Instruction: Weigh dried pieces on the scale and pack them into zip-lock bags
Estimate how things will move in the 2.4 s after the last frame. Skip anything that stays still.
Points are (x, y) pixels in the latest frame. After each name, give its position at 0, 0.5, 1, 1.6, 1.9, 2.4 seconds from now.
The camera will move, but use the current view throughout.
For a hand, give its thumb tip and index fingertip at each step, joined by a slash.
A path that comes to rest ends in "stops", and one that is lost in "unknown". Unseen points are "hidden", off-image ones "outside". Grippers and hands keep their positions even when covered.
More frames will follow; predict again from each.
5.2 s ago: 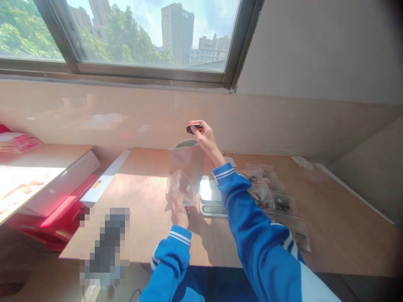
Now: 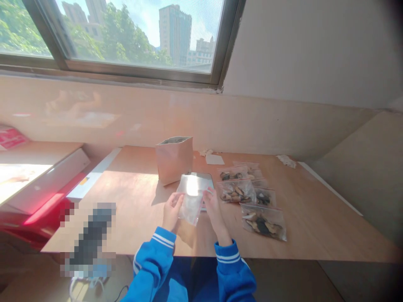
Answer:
clear zip-lock bag: (191, 198) (169, 208) (165, 201) stops
clear zip-lock bag with red seal: (237, 192) (237, 192) (239, 191) (201, 201) (177, 198) (168, 192)
left hand: (183, 196)/(184, 196) (158, 197)/(152, 192) (175, 207)/(176, 197) (188, 203)/(187, 201) (181, 199)/(178, 206) (180, 198)/(180, 206)
right hand: (201, 194)/(205, 190) (227, 203)/(226, 198) (230, 198)/(228, 193) (211, 190)/(208, 191) (193, 198)/(195, 194) (184, 201)/(178, 203)

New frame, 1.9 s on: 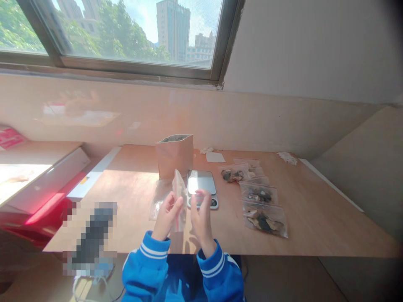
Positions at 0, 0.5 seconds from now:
clear zip-lock bag with red seal: (179, 197) (170, 191)
right hand: (194, 196)/(196, 192) (185, 199)/(179, 201)

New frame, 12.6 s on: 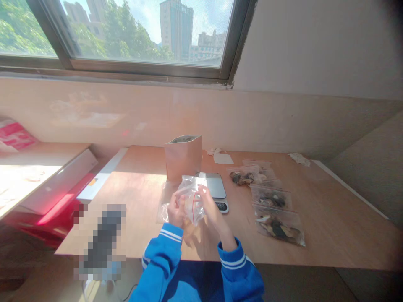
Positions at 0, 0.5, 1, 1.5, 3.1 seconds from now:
clear zip-lock bag with red seal: (190, 200) (209, 204) (191, 196) (178, 202) (168, 204)
zip-lock bag of dried pieces: (280, 226) (280, 226) (280, 226) (280, 226) (191, 195)
left hand: (183, 194)/(183, 190) (200, 206)/(197, 200) (185, 197)/(184, 198) (170, 197)/(166, 195) (197, 203)/(203, 205)
right hand: (199, 187)/(196, 186) (226, 186)/(215, 193) (191, 212)/(192, 204) (244, 207)/(248, 201) (203, 208)/(198, 207)

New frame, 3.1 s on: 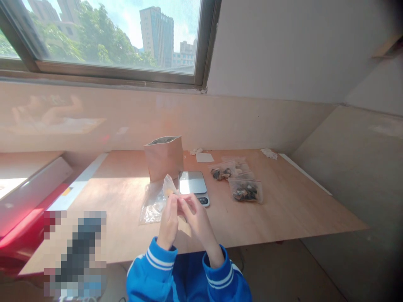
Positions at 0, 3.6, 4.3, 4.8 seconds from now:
handful of brown dried pieces: hidden (170, 129) (158, 142) hidden
left hand: (176, 197)/(183, 199) (153, 189)/(162, 185) stops
right hand: (180, 200)/(178, 201) (167, 126)/(170, 123) (157, 139)/(157, 142) (163, 136)/(158, 137)

